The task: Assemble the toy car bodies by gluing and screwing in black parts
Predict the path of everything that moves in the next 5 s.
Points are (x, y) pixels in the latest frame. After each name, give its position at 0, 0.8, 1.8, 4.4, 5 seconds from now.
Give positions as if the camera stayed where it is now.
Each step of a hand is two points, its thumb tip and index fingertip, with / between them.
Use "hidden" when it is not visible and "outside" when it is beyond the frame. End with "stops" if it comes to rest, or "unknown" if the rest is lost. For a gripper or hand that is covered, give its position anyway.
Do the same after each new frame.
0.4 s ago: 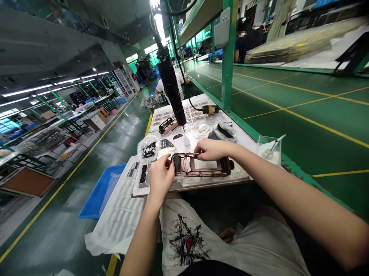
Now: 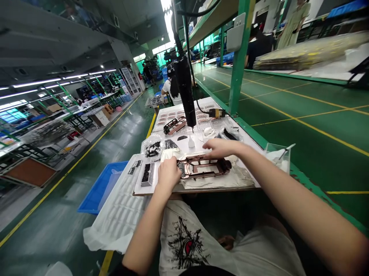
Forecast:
black electric screwdriver: (185, 90) (195, 133) (205, 122) (184, 133) (181, 137)
left hand: (173, 166)/(176, 164) (151, 178)/(150, 176) (200, 184)/(204, 185) unknown
right hand: (203, 156)/(202, 152) (183, 132)/(179, 130) (235, 88)/(186, 126) (194, 120)/(174, 133) (190, 124)/(173, 139)

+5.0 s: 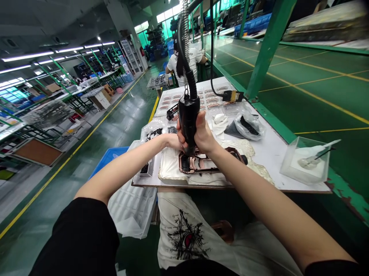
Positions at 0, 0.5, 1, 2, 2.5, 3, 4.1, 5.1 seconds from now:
black electric screwdriver: (189, 125) (208, 110) (218, 120) (224, 108) (219, 107) (203, 124) (189, 136) (199, 48)
right hand: (205, 108)/(178, 127) (246, 80)/(189, 108) (261, 78)/(194, 121) (317, 52)/(196, 112) (298, 46)/(191, 113) (232, 102)/(185, 123) (209, 123)/(170, 142) (199, 94)/(198, 77)

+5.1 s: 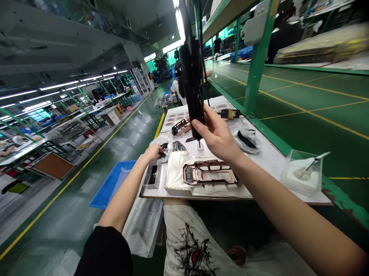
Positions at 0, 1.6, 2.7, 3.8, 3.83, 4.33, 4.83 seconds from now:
black electric screwdriver: (194, 88) (190, 97) (190, 97) (190, 97) (190, 97) (190, 97) (178, 157)
left hand: (164, 152)/(162, 152) (163, 142)/(161, 142) (186, 173)/(187, 169) (185, 173)/(187, 167) (185, 173)/(187, 168) (180, 162)/(182, 158) (248, 140)/(243, 140)
right hand: (193, 121)/(193, 108) (202, 203)/(203, 210) (207, 171)/(202, 177) (197, 176)/(194, 177) (197, 176)/(194, 176) (198, 103)/(208, 67) (179, 141)/(179, 147)

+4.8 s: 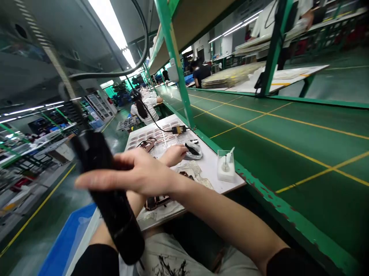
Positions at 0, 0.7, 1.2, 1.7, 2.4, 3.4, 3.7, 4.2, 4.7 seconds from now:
black electric screwdriver: (110, 195) (188, 233) (197, 199) (172, 152) (157, 163) (151, 152) (148, 157) (146, 160) (140, 164)
thin black plastic strip: hidden hidden hidden (177, 215) (159, 227) (153, 205) (148, 190) stops
left hand: (189, 152)/(187, 153) (196, 149)/(192, 149) (195, 154)/(190, 154) (183, 215)/(180, 225) (169, 218)/(167, 224) (155, 206)/(154, 208) (144, 196)/(148, 197) (148, 196)/(148, 199) (148, 194)/(151, 196)
right hand: (78, 193)/(93, 192) (194, 226)/(171, 230) (200, 197)/(188, 202) (174, 143)/(149, 162) (144, 157)/(132, 173) (145, 150)/(128, 165) (143, 151)/(134, 158) (140, 157)/(134, 166) (134, 159)/(123, 169)

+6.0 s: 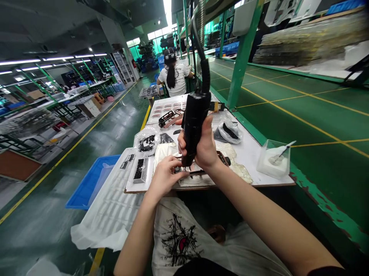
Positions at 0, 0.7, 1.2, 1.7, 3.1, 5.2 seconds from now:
rose-gold toy car body: (198, 166) (202, 164) (202, 163) (204, 163) (234, 212) hidden
black electric screwdriver: (194, 128) (186, 141) (180, 142) (178, 145) (187, 108) (187, 108)
left hand: (187, 171)/(186, 169) (173, 161)/(175, 166) (172, 162)/(173, 168) (171, 162)/(173, 168) (231, 255)/(222, 199) (244, 239)/(241, 226)
right hand: (210, 113)/(176, 124) (196, 137)/(172, 146) (192, 137)/(175, 151) (184, 149)/(177, 153) (253, 200)/(231, 178) unknown

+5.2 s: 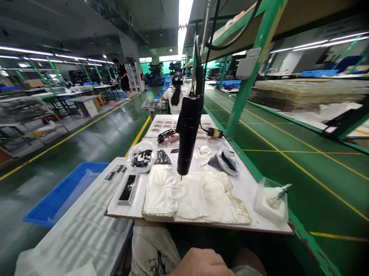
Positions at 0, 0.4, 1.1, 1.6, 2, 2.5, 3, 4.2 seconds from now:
rose-gold toy car body: (168, 137) (168, 137) (166, 122) (155, 214) (227, 251) (205, 205) stops
flat black half-round part: (175, 151) (175, 151) (175, 151) (175, 151) (175, 151) (178, 150) (168, 138) (227, 264)
left hand: outside (169, 143)/(168, 141) (163, 132)/(161, 121) (129, 225)/(155, 188) (177, 189)/(188, 174) (181, 154)/(178, 152) (169, 142)/(167, 142) (214, 262)/(208, 247)

